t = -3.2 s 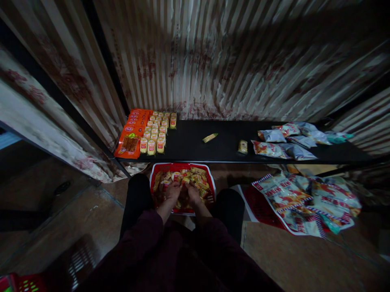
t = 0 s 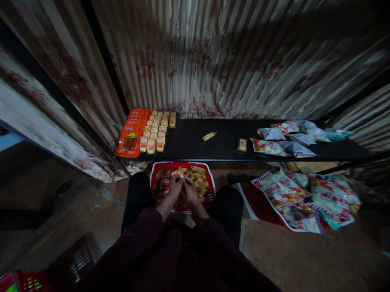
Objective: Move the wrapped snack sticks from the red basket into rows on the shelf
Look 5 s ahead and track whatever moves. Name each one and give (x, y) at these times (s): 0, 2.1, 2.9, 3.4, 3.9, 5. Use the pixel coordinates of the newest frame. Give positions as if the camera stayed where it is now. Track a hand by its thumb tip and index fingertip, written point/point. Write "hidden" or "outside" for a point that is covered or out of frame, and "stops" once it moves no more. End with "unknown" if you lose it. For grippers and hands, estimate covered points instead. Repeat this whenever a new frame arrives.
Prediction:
yellow wrapped snack with red label: (180, 173) (179, 182) (182, 178) (182, 176) (184, 174) (181, 160)
left hand: (182, 179)/(182, 176) (179, 181)/(177, 180) (179, 183)/(179, 179) (181, 183)/(180, 177) (181, 181)/(182, 174) (177, 167)/(179, 160)
right hand: (183, 181)/(183, 178) (182, 185)/(179, 181) (181, 182)/(183, 180) (186, 181)/(185, 181) (187, 180)/(184, 177) (184, 165)/(183, 163)

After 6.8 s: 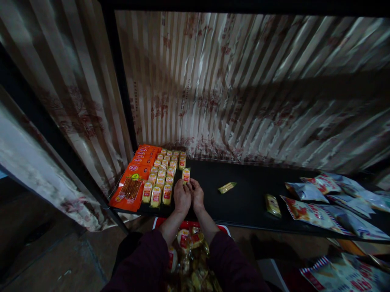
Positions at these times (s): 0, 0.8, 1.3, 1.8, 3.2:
yellow wrapped snack with red label: (186, 175) (182, 168) (182, 167) (183, 167) (182, 170)
left hand: (184, 187)/(185, 180) (184, 175)/(185, 172) (183, 176)/(186, 173) (187, 176)/(189, 171) (187, 189)/(188, 186)
right hand: (188, 183)/(188, 180) (186, 177)/(185, 172) (186, 177)/(185, 172) (186, 175)/(186, 169) (188, 189)/(186, 183)

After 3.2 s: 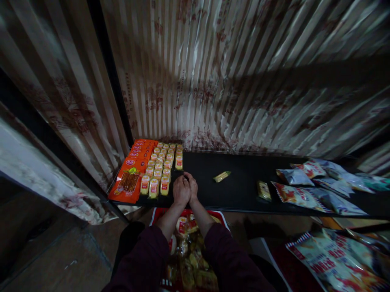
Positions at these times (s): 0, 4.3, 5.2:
left hand: (184, 180)/(185, 177) (180, 233)/(176, 223) (184, 231)/(182, 225)
right hand: (185, 180)/(183, 174) (194, 243)/(192, 233) (194, 245)/(192, 238)

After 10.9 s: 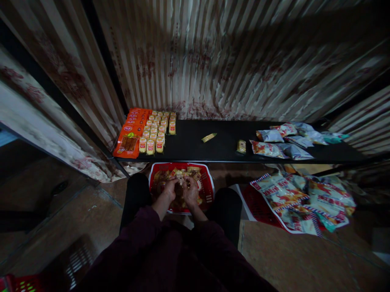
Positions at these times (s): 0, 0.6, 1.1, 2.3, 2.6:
yellow wrapped snack with red label: (182, 180) (182, 178) (184, 176) (183, 171) (183, 164)
left hand: (180, 180)/(178, 178) (181, 181)/(180, 176) (183, 181)/(182, 177) (183, 176)/(180, 170) (181, 170)/(180, 164)
right hand: (186, 182)/(184, 179) (188, 183)/(185, 179) (183, 181)/(186, 178) (187, 176)/(186, 174) (186, 170)/(185, 166)

